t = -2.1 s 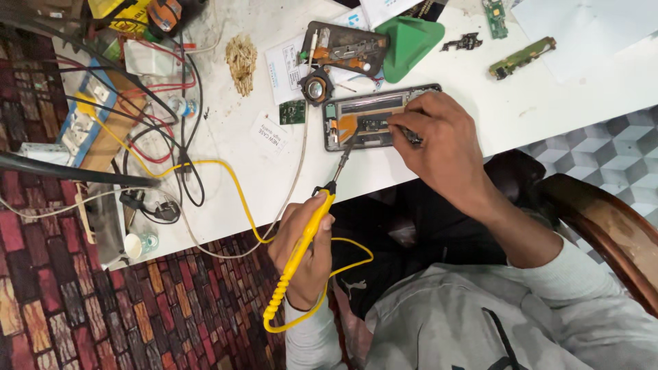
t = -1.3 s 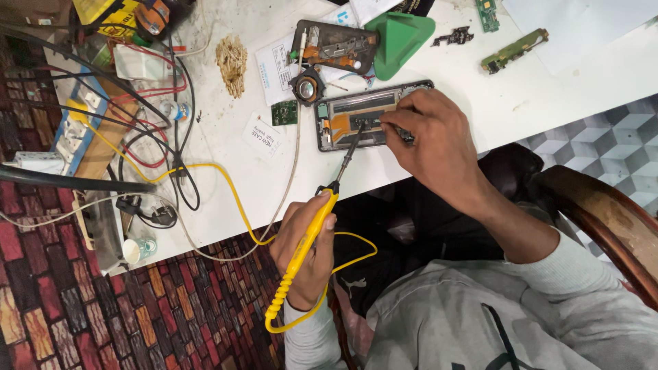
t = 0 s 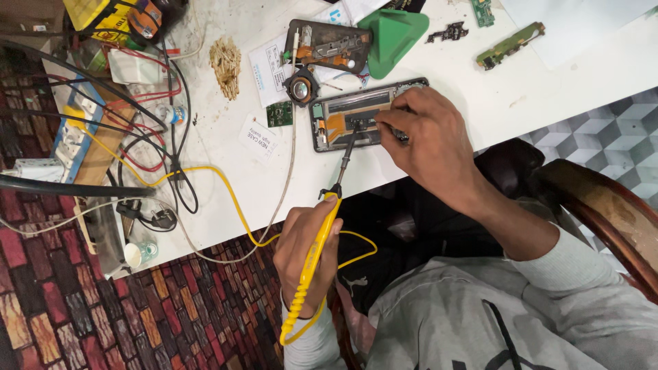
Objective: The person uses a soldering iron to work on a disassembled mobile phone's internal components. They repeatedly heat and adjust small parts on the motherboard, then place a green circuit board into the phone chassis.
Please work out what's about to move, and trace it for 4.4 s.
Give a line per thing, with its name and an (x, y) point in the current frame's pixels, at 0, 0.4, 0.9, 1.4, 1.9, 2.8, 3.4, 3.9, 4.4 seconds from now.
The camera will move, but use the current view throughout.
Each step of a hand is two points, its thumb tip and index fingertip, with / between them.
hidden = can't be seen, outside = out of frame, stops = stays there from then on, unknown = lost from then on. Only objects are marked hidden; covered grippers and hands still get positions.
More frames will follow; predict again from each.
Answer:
yellow soldering iron: (327, 224) (331, 227) (332, 227) (333, 221) (332, 222) (330, 204) (324, 219) stops
left hand: (338, 217)/(328, 200) (344, 222)/(334, 203) (343, 221)/(334, 203) (346, 217)/(337, 198) (343, 218)/(335, 197) (341, 196)/(333, 175) (337, 210)/(327, 191) (336, 212)/(327, 193) (335, 217)/(325, 197)

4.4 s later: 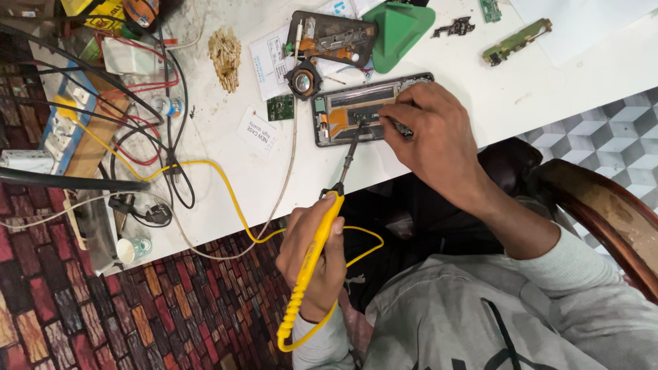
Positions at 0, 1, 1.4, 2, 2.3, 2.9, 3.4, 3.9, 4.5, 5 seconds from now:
yellow soldering iron: (327, 221) (326, 218) (328, 217) (212, 158) (220, 138) (226, 132) (225, 152) (326, 234) (341, 224) (356, 211)
black tweezers: (401, 127) (402, 126) (403, 125) (399, 118) (405, 119) (406, 118) (410, 116) (406, 112) stops
left hand: (337, 215)/(328, 195) (335, 213)/(326, 193) (337, 211)/(329, 192) (219, 151)/(206, 135) (226, 130)/(212, 115) (233, 127)/(221, 110) (231, 152)/(219, 133) (332, 232)/(322, 217) (346, 230)/(337, 215) (366, 210)/(352, 200)
right hand: (386, 124)/(385, 110) (386, 123)/(386, 109) (387, 122)/(386, 108) (383, 113)/(379, 99) (389, 115)/(385, 103) (389, 116)/(385, 102) (392, 115)/(389, 102) (391, 111)/(385, 102) (386, 106)/(384, 95) (383, 106)/(382, 98)

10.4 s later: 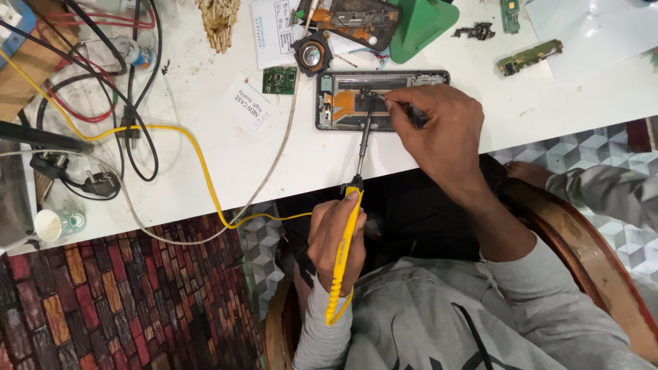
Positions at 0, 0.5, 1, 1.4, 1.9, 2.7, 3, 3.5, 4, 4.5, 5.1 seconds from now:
yellow soldering iron: (354, 208) (353, 207) (353, 208) (349, 209) (225, 154) (227, 99) (230, 98) (288, 195) (343, 208) (347, 206) (347, 204)
left hand: (364, 208)/(352, 193) (362, 206)/(350, 192) (361, 206)/(351, 193) (356, 209)/(346, 196) (234, 158)/(214, 139) (239, 98)/(222, 75) (241, 95)/(226, 71) (294, 197)/(285, 179) (351, 209)/(342, 194) stops

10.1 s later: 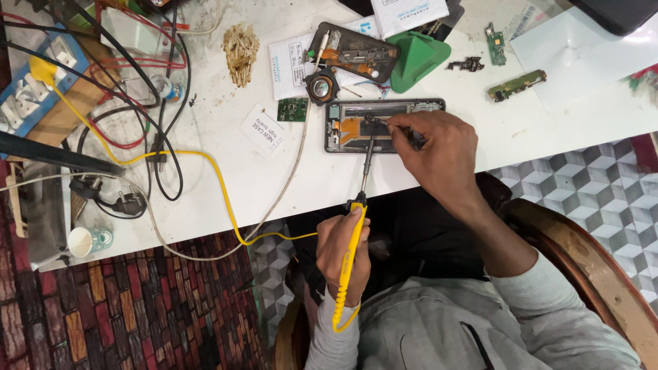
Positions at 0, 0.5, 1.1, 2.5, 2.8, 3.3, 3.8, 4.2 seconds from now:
yellow soldering iron: (359, 221) (361, 222) (357, 220) (356, 220) (357, 219) (345, 213) (350, 214) (319, 223)
left hand: (363, 224)/(357, 207) (367, 223)/(359, 208) (364, 221)/(356, 207) (361, 221)/(354, 207) (361, 221)/(354, 206) (351, 213)/(342, 198) (351, 215)/(346, 200) (324, 228)/(316, 210)

